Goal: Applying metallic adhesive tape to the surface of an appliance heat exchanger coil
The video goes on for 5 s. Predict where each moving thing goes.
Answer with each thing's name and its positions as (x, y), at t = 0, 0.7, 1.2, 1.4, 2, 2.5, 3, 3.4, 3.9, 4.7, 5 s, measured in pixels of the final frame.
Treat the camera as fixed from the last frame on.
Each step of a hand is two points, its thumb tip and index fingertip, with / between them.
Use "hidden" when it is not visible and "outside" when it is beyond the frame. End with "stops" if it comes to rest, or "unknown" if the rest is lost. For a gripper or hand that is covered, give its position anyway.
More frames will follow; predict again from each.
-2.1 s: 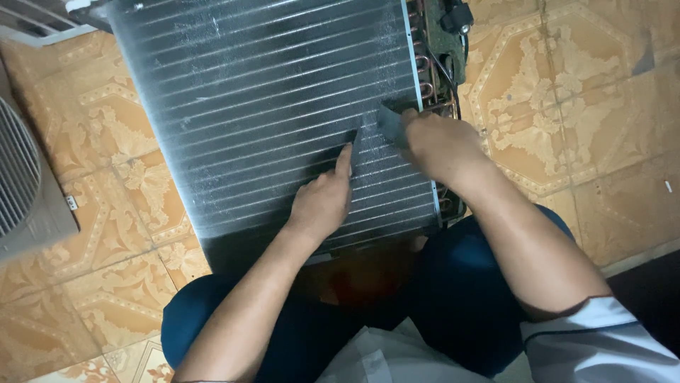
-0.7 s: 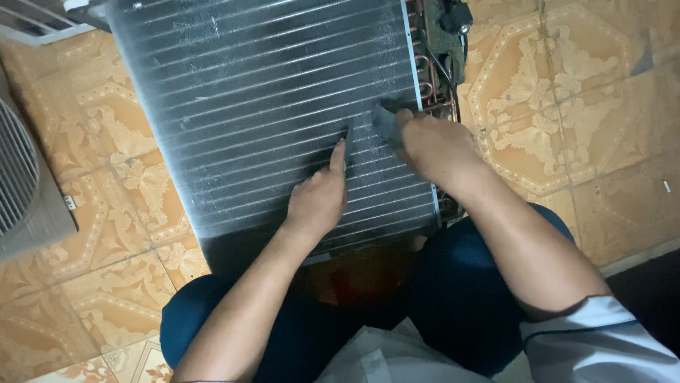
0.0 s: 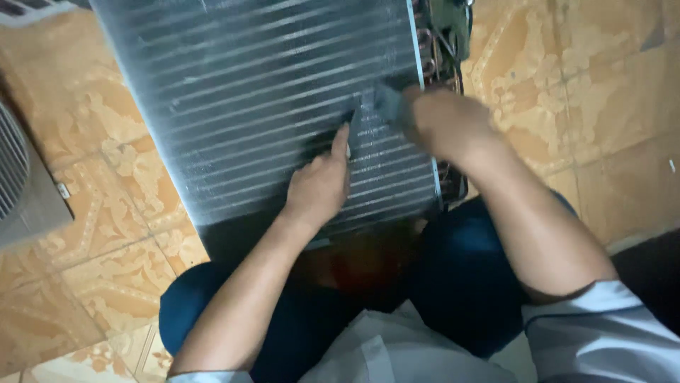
narrow metal scraper with white band: (354, 128) (360, 140) stops
wide metal putty knife: (393, 107) (395, 123) (392, 125) (390, 126) (390, 125) (389, 125) (389, 126) (385, 125) (380, 129) (390, 118) (389, 121)
left hand: (337, 173)/(341, 130) (345, 171)/(345, 139) (348, 169)/(348, 136) (347, 167)/(345, 137) (347, 169)/(347, 139) (348, 170)/(347, 139) (348, 169)/(346, 139) (350, 170)/(348, 140) (355, 176)/(355, 142) (350, 168)/(355, 133) (352, 172)/(353, 138)
right hand: (422, 124)/(415, 118) (410, 144)/(414, 122) (408, 151)/(415, 124) (407, 153)/(414, 127) (409, 143)/(416, 127) (408, 143)/(415, 128) (407, 142)/(412, 122) (403, 130)/(411, 126) (402, 137)/(390, 131) (406, 128)/(414, 128) (406, 130)/(412, 124)

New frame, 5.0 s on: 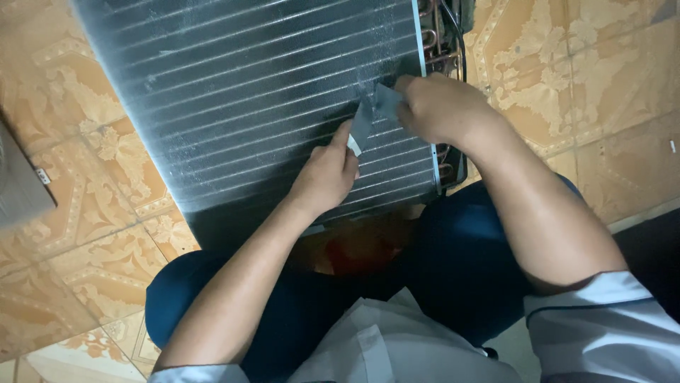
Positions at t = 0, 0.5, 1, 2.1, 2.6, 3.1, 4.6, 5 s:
narrow metal scraper with white band: (360, 126) (359, 125) (361, 126) (360, 126) (360, 127) (361, 126) (346, 118) (352, 125)
left hand: (349, 157)/(351, 120) (349, 155)/(346, 122) (350, 156)/(349, 123) (351, 154)/(349, 121) (352, 155)/(349, 122) (347, 156)/(348, 121) (334, 146)/(337, 116) (340, 154)/(341, 134)

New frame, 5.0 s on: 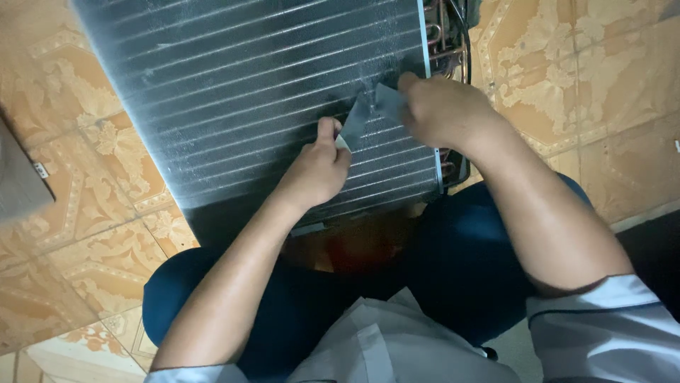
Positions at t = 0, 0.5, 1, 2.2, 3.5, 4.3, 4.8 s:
right hand: (416, 110)/(412, 97) (403, 102)/(404, 105) (406, 110)/(402, 100) (409, 110)/(411, 114) (404, 117)/(402, 108) (406, 111)/(409, 105) (408, 105)/(402, 99)

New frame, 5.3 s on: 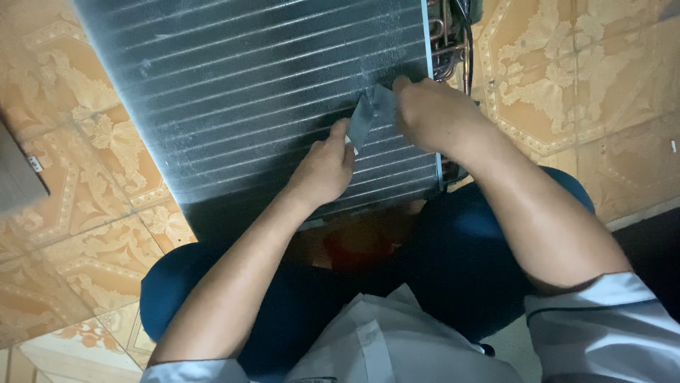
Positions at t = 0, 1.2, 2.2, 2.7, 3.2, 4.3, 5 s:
wide metal putty knife: (386, 103) (382, 109) (380, 120) (377, 123) (386, 99) (378, 99) (380, 103)
left hand: (347, 148)/(349, 124) (350, 154)/(353, 129) (341, 153)/(344, 135) (343, 157)/(348, 138) (333, 143)/(340, 119) (335, 142)/(341, 114) (332, 140)/(336, 118)
right hand: (411, 112)/(407, 109) (402, 124)/(397, 111) (406, 128)/(408, 129) (400, 129)/(396, 125) (413, 110)/(411, 97) (403, 112)/(396, 95) (398, 113)/(401, 106)

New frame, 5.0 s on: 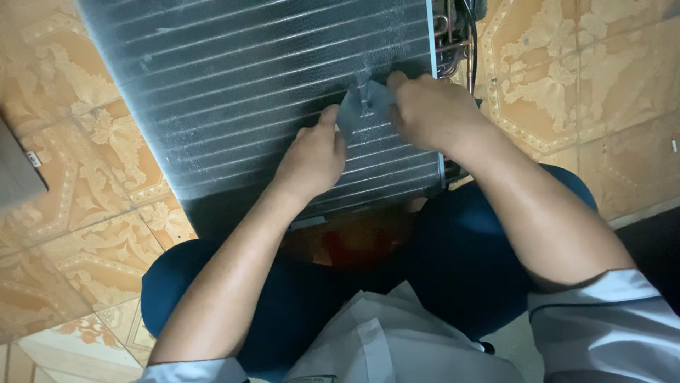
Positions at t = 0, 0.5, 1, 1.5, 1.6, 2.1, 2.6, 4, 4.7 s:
narrow metal scraper with white band: (348, 113) (350, 119) (349, 116) (349, 113) (348, 113) (345, 105) (344, 105) (346, 104) (345, 95)
wide metal putty knife: (381, 99) (378, 105) (386, 94) (394, 87) (394, 86) (400, 79) (439, 42) (409, 66) (401, 73)
left hand: (334, 136)/(337, 113) (336, 143)/(339, 121) (334, 142)/(337, 109) (335, 149)/(336, 112) (332, 150)/(335, 111) (325, 158)/(333, 108) (328, 150)/(328, 107) (329, 147)/(332, 83) (332, 148)/(315, 93)
right hand: (400, 108)/(403, 102) (396, 115)/(403, 109) (407, 100)/(408, 93) (418, 120)/(411, 80) (418, 121)/(411, 79) (424, 115)/(412, 63) (449, 89)/(457, 43) (445, 103)/(415, 52) (440, 100)/(424, 65)

